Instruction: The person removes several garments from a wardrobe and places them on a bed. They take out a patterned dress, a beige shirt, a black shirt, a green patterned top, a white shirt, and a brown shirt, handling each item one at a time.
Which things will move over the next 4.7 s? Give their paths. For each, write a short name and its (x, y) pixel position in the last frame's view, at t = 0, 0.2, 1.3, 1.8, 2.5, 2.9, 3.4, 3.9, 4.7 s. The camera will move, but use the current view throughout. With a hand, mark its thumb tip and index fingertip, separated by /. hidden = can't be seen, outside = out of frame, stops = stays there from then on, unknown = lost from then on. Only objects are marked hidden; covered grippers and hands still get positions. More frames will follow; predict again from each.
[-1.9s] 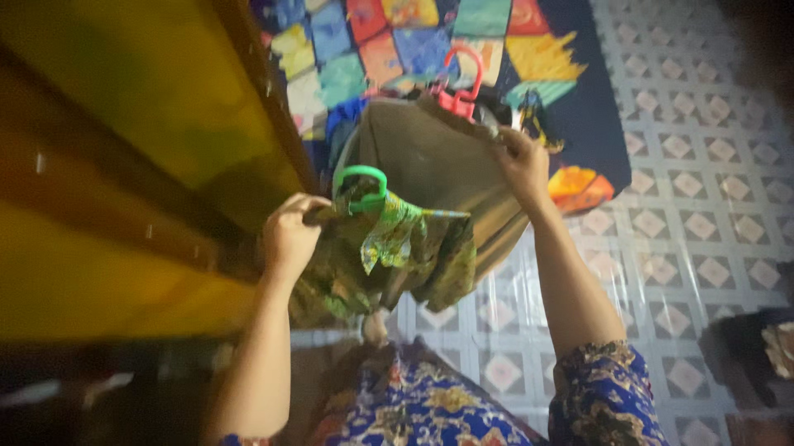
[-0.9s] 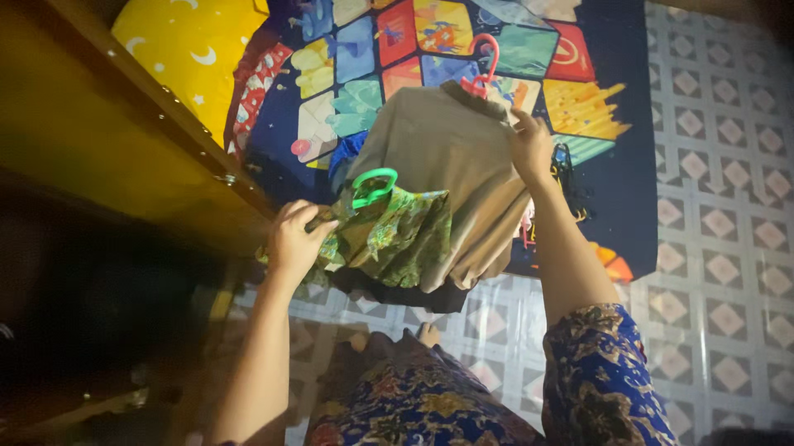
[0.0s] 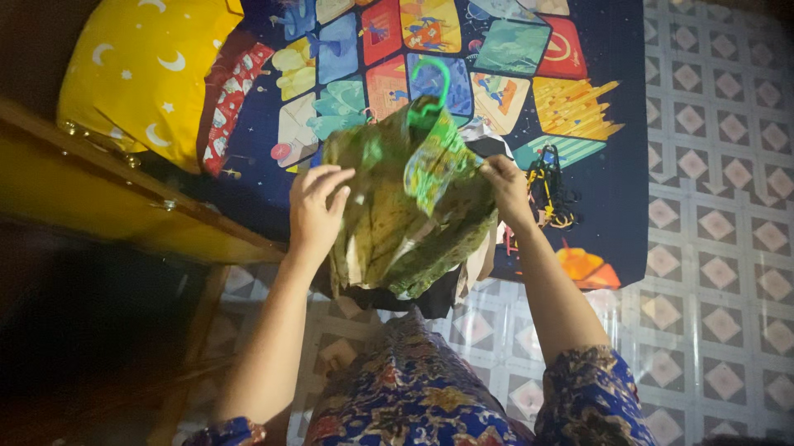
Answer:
green patterned top on green hanger: (409, 204) (417, 195) (343, 214) stops
left hand: (347, 190)/(349, 171) (344, 200)/(348, 184) (354, 258)/(347, 236) (257, 343)/(234, 326) outside outside outside outside outside
right hand: (484, 170)/(483, 169) (494, 141)/(508, 125) (429, 244)/(431, 210) (314, 302)/(293, 272) (143, 383)/(105, 356) (25, 385)/outside outside outside outside

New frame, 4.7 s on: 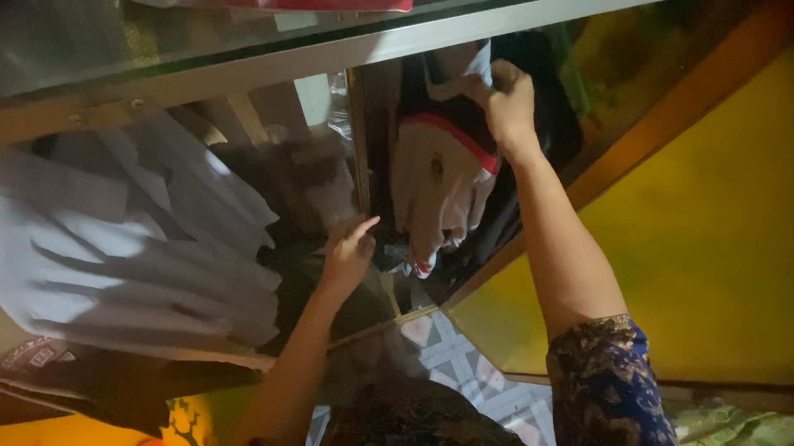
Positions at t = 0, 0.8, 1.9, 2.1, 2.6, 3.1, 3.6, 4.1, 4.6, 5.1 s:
white jersey with black and red trim: (440, 167) (431, 227) (420, 304) (409, 308) (379, 309) (385, 327) (398, 321) (413, 316) (425, 332) (478, 356)
black garment on green hanger: (540, 118) (540, 118) (540, 118) (540, 118) (480, 159) (460, 177) (448, 276) (475, 313) (479, 347) (498, 328)
left hand: (369, 244)/(374, 225) (376, 221)/(378, 198) (387, 223)/(396, 207) (385, 244)/(390, 239) (373, 253)/(376, 250) (379, 249)/(374, 237) (405, 222)/(399, 195) (412, 232)/(429, 221) (443, 278)/(448, 248) (407, 339)/(407, 316)
right hand: (468, 83)/(473, 80) (452, 210)/(454, 196) (437, 291)/(436, 270) (512, 180)/(512, 162) (513, 86)/(535, 73) (506, 130)/(513, 127) (466, 267)/(474, 260) (464, 301)/(468, 287) (474, 325)/(482, 310) (526, 340)/(537, 322)

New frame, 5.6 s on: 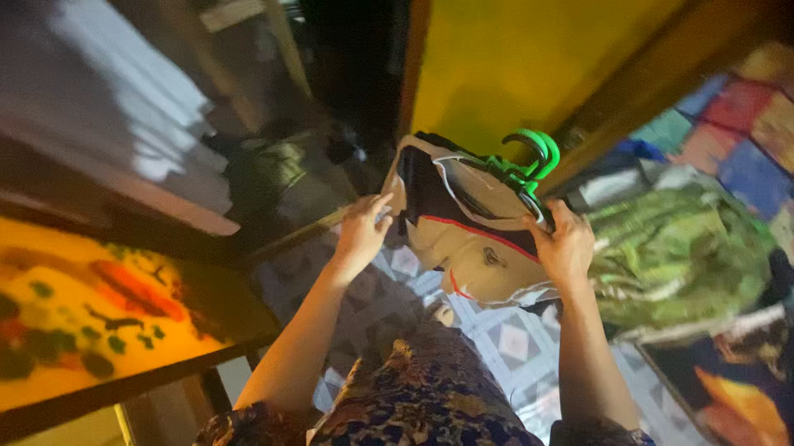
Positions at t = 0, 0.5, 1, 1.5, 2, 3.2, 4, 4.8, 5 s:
white jersey with black and red trim: (474, 242) (502, 273) (569, 300) (599, 281) (594, 274) (624, 247) stops
black garment on green hanger: (453, 146) (548, 179) (667, 209) (736, 193) (724, 184) hidden hidden hidden hidden
left hand: (390, 218)/(389, 194) (455, 217)/(464, 193) (524, 236)/(537, 213) (556, 245)/(571, 223) (579, 222)/(595, 199) (588, 217)/(603, 193) (539, 255)/(542, 223) (405, 337)/(393, 313) (397, 367)/(379, 345)
right hand: (525, 217)/(546, 205) (590, 264)/(612, 258) (694, 302)/(723, 299) (748, 284)/(778, 279) (756, 265)/(774, 256) (664, 258)/(699, 239) (602, 265)/(624, 231) (484, 320)/(484, 280) (475, 342)/(470, 302)

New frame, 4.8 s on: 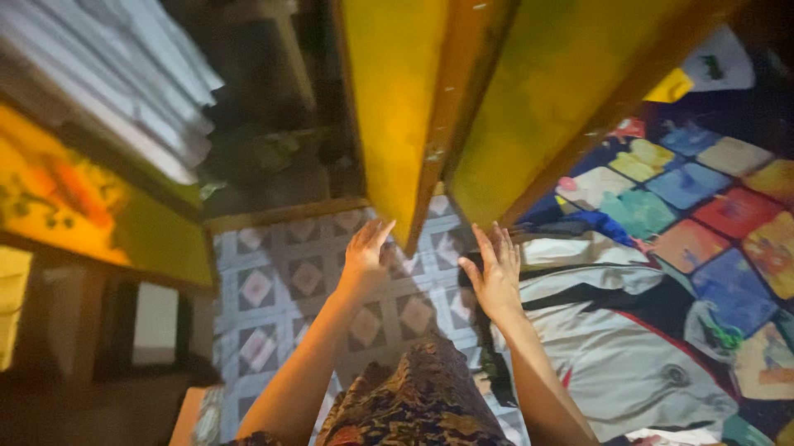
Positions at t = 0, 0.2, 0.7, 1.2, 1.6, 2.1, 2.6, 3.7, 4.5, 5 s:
black shirt on pink hanger: hidden hidden outside outside outside outside outside outside (380, 72) (398, 116)
left hand: (387, 250)/(391, 221) (369, 261)/(368, 231) (310, 257)/(299, 224) (297, 134)/(291, 101) (312, 49)/(311, 15) outside outside outside outside (393, 29)/(400, 21)
right hand: (460, 260)/(478, 225) (443, 271)/(458, 235) (392, 250)/(403, 213) (382, 146)/(397, 111) (381, 64)/(395, 28) outside outside outside (439, 59)/(439, 55) (444, 97)/(455, 79)

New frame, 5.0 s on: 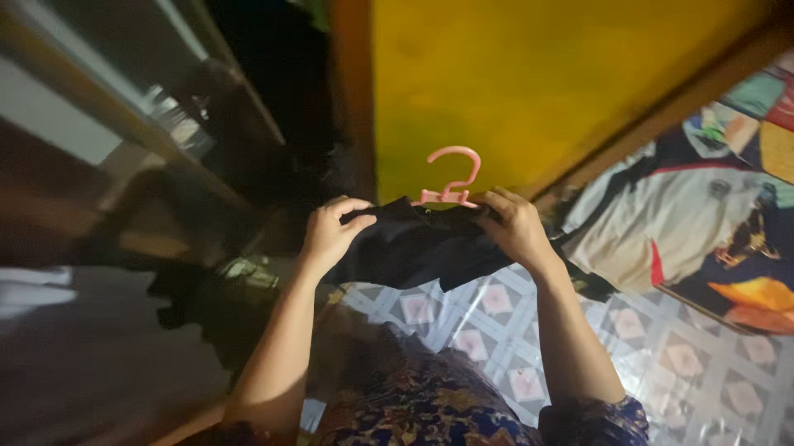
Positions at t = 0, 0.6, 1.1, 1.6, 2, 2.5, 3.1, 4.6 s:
black shirt on pink hanger: (422, 245) (532, 251) (586, 263) (591, 266) (616, 237) (609, 240) (582, 228) (631, 281)
left hand: (375, 217)/(367, 204) (491, 218)/(489, 208) (528, 219)/(526, 182) (548, 199)/(556, 196) (558, 203)/(566, 187) (579, 203)/(586, 183) (561, 199)/(564, 178) (450, 329)/(433, 311)
right hand: (479, 217)/(474, 197) (615, 231)/(625, 218) (676, 248)/(685, 239) (685, 250)/(694, 240) (713, 228)/(724, 220) (711, 218)/(723, 211) (663, 169)/(681, 146) (517, 302)/(510, 265)

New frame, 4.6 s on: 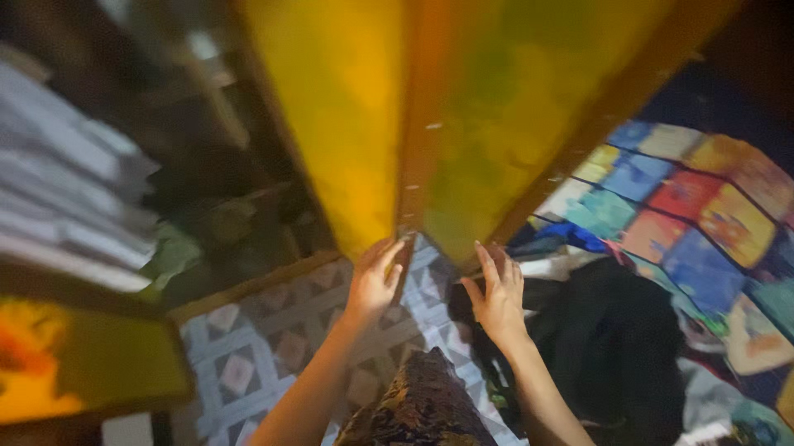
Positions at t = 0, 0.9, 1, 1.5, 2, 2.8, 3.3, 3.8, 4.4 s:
white collared shirt: (68, 186) (68, 186) (68, 186) (68, 186) (68, 186) outside outside outside outside
left hand: (400, 265)/(399, 240) (202, 298)/(180, 270) (182, 292)/(158, 260) (69, 233)/(30, 201) outside outside outside outside outside
right hand: (465, 280)/(480, 242) (301, 280)/(299, 241) (278, 273)/(273, 232) (167, 196)/(154, 154) (59, 117)/(41, 76) outside outside outside outside

